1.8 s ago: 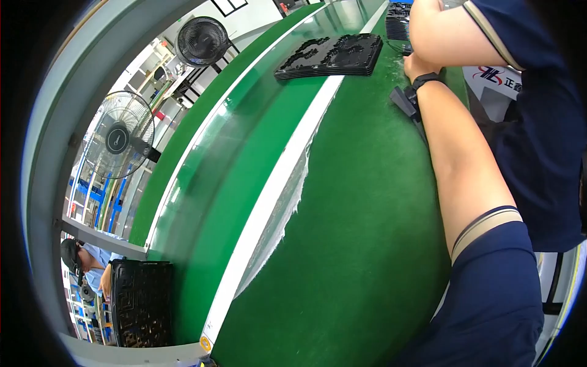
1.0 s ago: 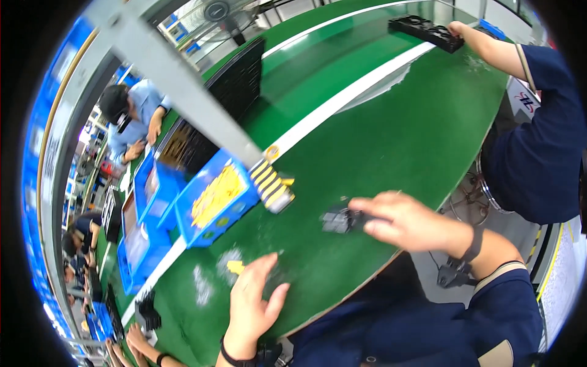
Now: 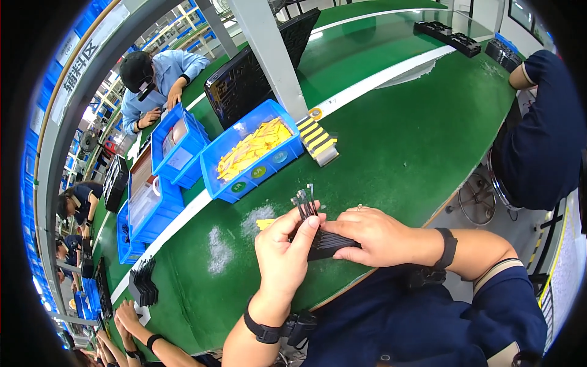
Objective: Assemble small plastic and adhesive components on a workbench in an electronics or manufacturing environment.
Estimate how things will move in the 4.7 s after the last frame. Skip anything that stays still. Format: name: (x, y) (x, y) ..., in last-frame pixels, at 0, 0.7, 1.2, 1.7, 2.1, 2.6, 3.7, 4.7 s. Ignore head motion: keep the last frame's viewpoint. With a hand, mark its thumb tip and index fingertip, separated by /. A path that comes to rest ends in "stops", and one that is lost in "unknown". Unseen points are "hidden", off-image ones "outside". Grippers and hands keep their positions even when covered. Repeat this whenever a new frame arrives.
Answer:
black L-shaped flat part with flex cable: (326, 251) (336, 247) stops
black L-shaped flat part with flex cable: (330, 237) (338, 228) (339, 227) stops
left hand: (313, 218)/(315, 206) (318, 210)/(317, 206) (317, 207)/(317, 202) stops
right hand: (339, 257)/(324, 228) (321, 186)/(313, 177) (318, 186)/(315, 184) (322, 183)/(316, 177) (320, 186)/(310, 177) (317, 188)/(313, 187) stops

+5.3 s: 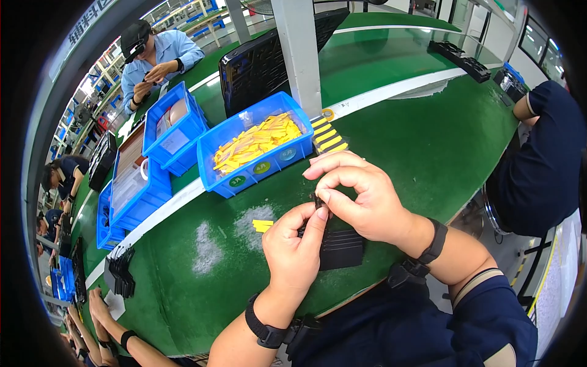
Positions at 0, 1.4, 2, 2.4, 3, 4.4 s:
black L-shaped flat part with flex cable: (341, 259) (339, 259) (342, 261) (341, 270) (309, 272) (304, 270)
black L-shaped flat part with flex cable: (343, 232) (341, 230) (347, 233) (349, 240) (330, 275) hidden
clear sheet of yellow and black adhesive strips: (327, 135) (327, 135) (327, 135) (327, 135) (326, 132) (287, 168)
left hand: (322, 211)/(322, 209) (321, 212)/(317, 210) (325, 252)/(298, 191) (324, 263)/(295, 201) (302, 248)/(300, 205) (289, 241)/(265, 208)
right hand: (324, 193)/(322, 195) (322, 196)/(319, 195) (344, 191)/(341, 180) (341, 137)/(339, 126) (328, 131)/(338, 133) (277, 182)/(273, 167)

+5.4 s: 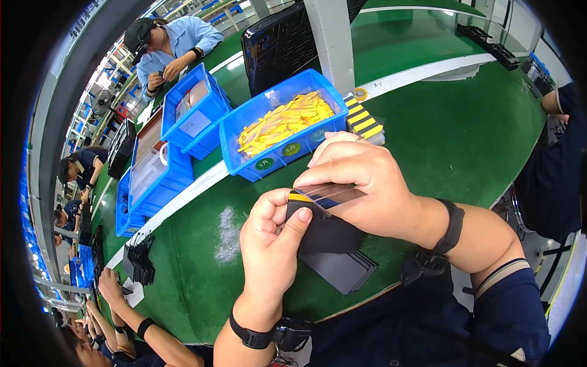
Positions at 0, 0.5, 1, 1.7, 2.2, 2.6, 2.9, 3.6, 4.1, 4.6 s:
black L-shaped flat part with flex cable: (326, 234) (324, 233) (325, 230) (312, 232) (312, 221) (213, 222) stops
black L-shaped flat part with flex cable: (336, 269) (336, 269) (336, 269) (336, 269) (336, 269) (336, 269) (336, 269) (336, 269) (326, 237) (328, 235)
clear sheet of yellow and black adhesive strips: (326, 194) (325, 192) (305, 179) (310, 227) (316, 197) (304, 176) (307, 176) (316, 159) (319, 189) (321, 188)
left hand: (307, 209)/(301, 193) (301, 209)/(295, 187) (299, 210)/(295, 187) (284, 212)/(275, 183) (299, 211)/(283, 187) (183, 211)/(175, 202) (270, 203)/(263, 186) (325, 232)/(295, 196) (307, 213)/(300, 199) (306, 211)/(298, 193)
right hand: (309, 202)/(302, 183) (312, 194)/(313, 179) (323, 178)/(322, 174) (313, 205)/(304, 189) (313, 196)/(319, 184) (304, 197)/(316, 188) (305, 205)/(309, 199) (312, 167)/(309, 158) (312, 189)/(302, 182) (318, 190)/(307, 185)

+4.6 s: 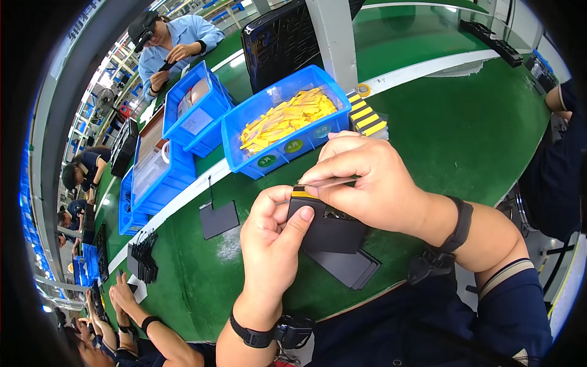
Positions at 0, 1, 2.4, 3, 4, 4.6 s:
black L-shaped flat part with flex cable: (330, 233) (322, 227) (315, 226) hidden (220, 218) (220, 218)
black L-shaped flat part with flex cable: (345, 267) (345, 267) (345, 267) (345, 267) (348, 253) (333, 230)
clear sheet of yellow and black adhesive strips: (323, 185) (305, 174) (308, 196) (306, 186) (305, 176) (305, 190)
left hand: (309, 209)/(300, 190) (294, 204)/(287, 187) (301, 208)/(290, 192) (235, 196)/(226, 181) (333, 232)/(314, 207) (299, 206)/(296, 193)
right hand: (320, 188)/(309, 182) (317, 191)/(317, 176) (316, 199)/(317, 186) (312, 205)/(315, 192) (311, 180)/(304, 168) (312, 188)/(308, 185)

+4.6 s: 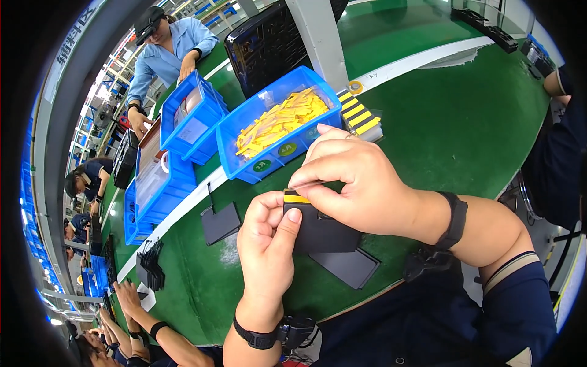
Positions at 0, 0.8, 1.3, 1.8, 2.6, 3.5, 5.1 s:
black L-shaped flat part with flex cable: (325, 233) (316, 232) (308, 224) (312, 228) (305, 220) (216, 222) (216, 222)
black L-shaped flat part with flex cable: (346, 266) (346, 266) (346, 266) (346, 266) (346, 266) (346, 266) (320, 236)
clear sheet of yellow and black adhesive strips: (299, 193) (294, 200) (293, 202) (290, 202) (297, 193) (298, 196) (304, 191)
left hand: (295, 209)/(291, 196) (297, 211)/(285, 191) (294, 212)/(273, 186) (299, 210)/(285, 189) (295, 211)/(276, 191) (283, 203)/(277, 188) (297, 208)/(292, 193)
right hand: (306, 190)/(301, 187) (316, 192)/(310, 189) (312, 202)/(313, 198) (314, 203)/(314, 191) (311, 192)/(308, 184) (305, 195)/(303, 185) (304, 193)/(304, 188)

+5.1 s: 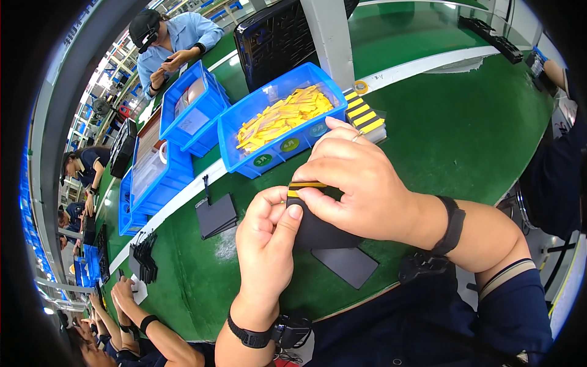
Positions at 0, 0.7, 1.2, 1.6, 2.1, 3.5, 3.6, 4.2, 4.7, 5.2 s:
black L-shaped flat part with flex cable: (323, 233) (326, 221) (307, 224) (312, 224) (313, 222) (216, 215) stops
black L-shaped flat part with flex cable: (347, 265) (347, 265) (347, 265) (347, 265) (347, 265) (347, 265) (347, 265) (332, 240) (329, 238) (326, 236)
clear sheet of yellow and black adhesive strips: (306, 187) (298, 177) (284, 201) (287, 196) (288, 194) (295, 178) (304, 171) (301, 188) (300, 195) (306, 193)
left hand: (298, 204)/(293, 189) (300, 210)/(289, 186) (296, 210)/(277, 181) (298, 209)/(282, 182) (301, 207)/(287, 183) (280, 201)/(274, 187) (288, 203)/(277, 186) (321, 224)/(310, 208) unknown
right hand: (306, 189)/(307, 184) (318, 174)/(320, 168) (304, 206)/(303, 202) (310, 195)/(300, 187) (312, 195)/(304, 185) (307, 173)/(301, 167) (310, 169)/(303, 161) (307, 180)/(304, 176) (310, 189)/(303, 185) (310, 195)/(312, 186)

